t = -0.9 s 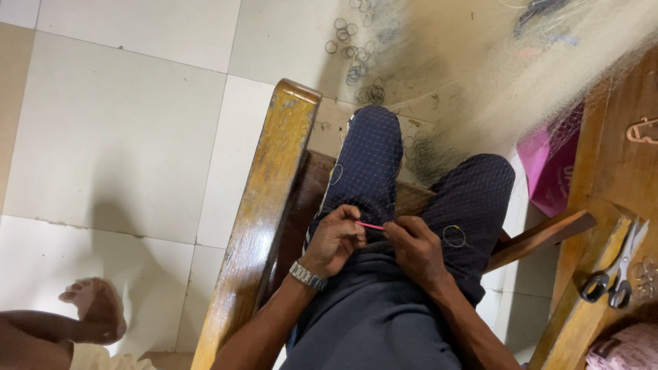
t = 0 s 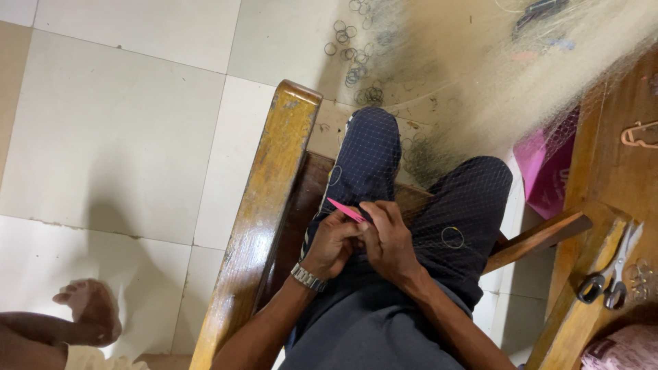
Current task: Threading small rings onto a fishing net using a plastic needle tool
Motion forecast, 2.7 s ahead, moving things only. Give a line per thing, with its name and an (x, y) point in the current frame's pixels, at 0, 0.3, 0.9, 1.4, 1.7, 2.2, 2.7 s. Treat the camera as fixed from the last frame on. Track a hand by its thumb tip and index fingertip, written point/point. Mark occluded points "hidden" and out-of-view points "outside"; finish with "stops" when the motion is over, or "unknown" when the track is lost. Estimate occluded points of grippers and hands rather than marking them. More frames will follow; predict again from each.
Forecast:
pink plastic netting needle: (356, 216) (354, 212) (346, 217) (394, 176) (400, 196) (408, 205) (377, 225)
right hand: (366, 221)/(363, 204) (346, 216)/(351, 210) (346, 205)/(327, 202) (390, 175)/(382, 169) (390, 200)/(386, 206) (395, 208)/(395, 214) (376, 218)/(368, 225)

